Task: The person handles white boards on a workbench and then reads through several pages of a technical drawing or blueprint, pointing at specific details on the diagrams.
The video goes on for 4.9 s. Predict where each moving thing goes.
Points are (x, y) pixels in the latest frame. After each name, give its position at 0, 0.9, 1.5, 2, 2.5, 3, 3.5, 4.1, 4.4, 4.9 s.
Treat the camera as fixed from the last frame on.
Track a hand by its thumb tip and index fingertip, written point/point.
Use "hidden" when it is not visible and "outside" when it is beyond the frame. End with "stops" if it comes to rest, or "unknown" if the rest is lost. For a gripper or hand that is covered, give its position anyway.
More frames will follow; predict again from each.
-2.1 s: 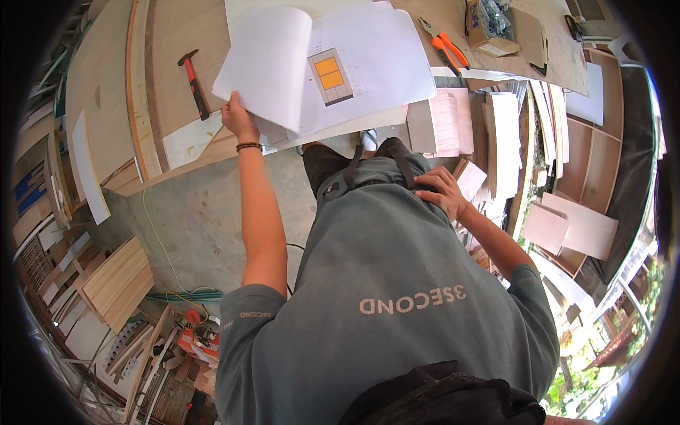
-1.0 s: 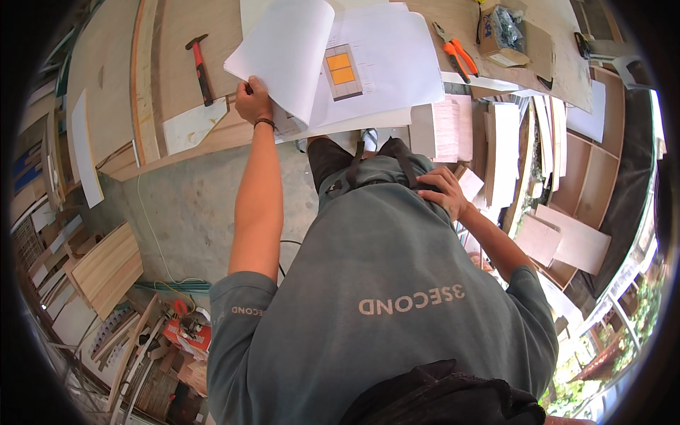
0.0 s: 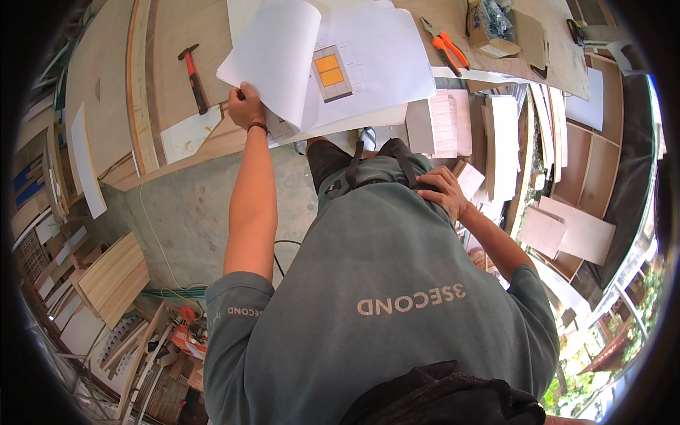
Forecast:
left hand: (245, 82)/(246, 92) (245, 82)/(246, 92) (244, 82)/(246, 91) (245, 83)/(246, 91) (246, 83)/(247, 91) (246, 82)/(247, 91) (245, 82)/(246, 91) (245, 83)/(246, 91) (245, 81)/(245, 89) (280, 51)/(281, 57)

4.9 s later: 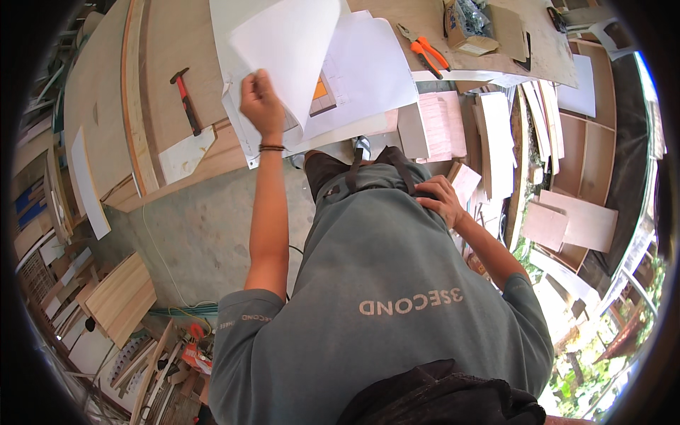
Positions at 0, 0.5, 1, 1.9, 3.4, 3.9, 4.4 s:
stapled stack of technical drawings: (317, 83) (319, 89) (321, 89) (317, 90) (319, 92) (318, 91) (304, 73)
left hand: (262, 72)/(264, 77) (378, 103)/(370, 98) (373, 116)/(379, 100) (375, 123)/(381, 102) (368, 121)/(372, 109) (361, 123)/(371, 109) (344, 111)/(340, 102)
right hand: (424, 223)/(416, 199) (427, 230)/(424, 209) (430, 236)/(432, 218) stops

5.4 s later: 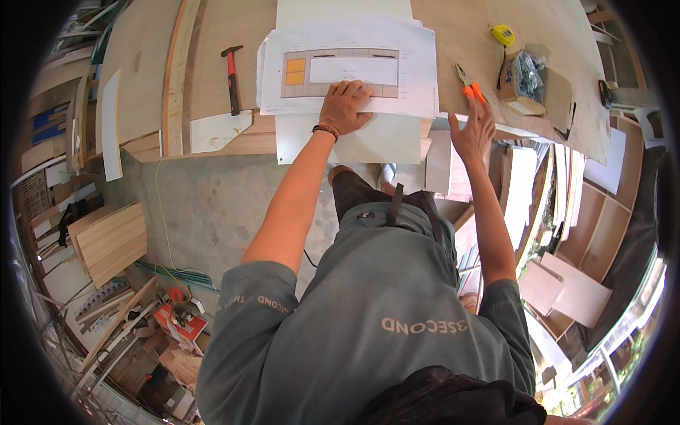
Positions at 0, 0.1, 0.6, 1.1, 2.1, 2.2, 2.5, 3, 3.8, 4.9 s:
right hand: (459, 113)/(470, 100) (457, 99)/(464, 87) (466, 72)/(467, 64) (463, 72)/(471, 67) (463, 73)/(471, 67) (463, 73)/(471, 67) (462, 73)/(471, 66) (463, 71)/(475, 58) stops

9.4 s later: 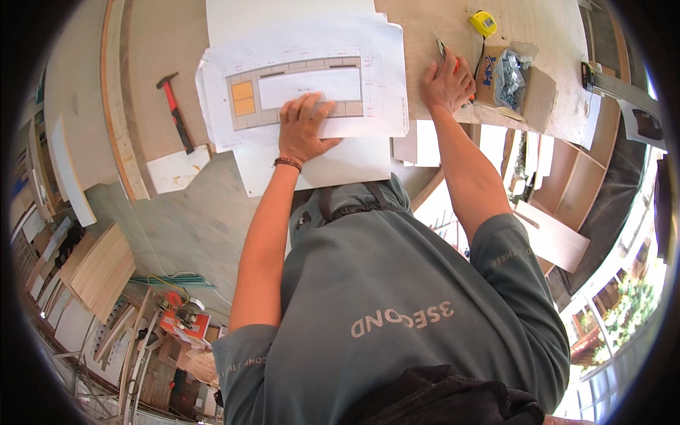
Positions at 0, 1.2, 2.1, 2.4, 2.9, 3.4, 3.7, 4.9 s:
left hand: (340, 138)/(333, 105) (356, 74)/(352, 45) outside outside (358, 39)/(369, 30) (349, 44)/(364, 36) (352, 44)/(364, 34) unknown
right hand: (433, 66)/(448, 51) (439, 69)/(453, 54) outside outside outside outside outside unknown

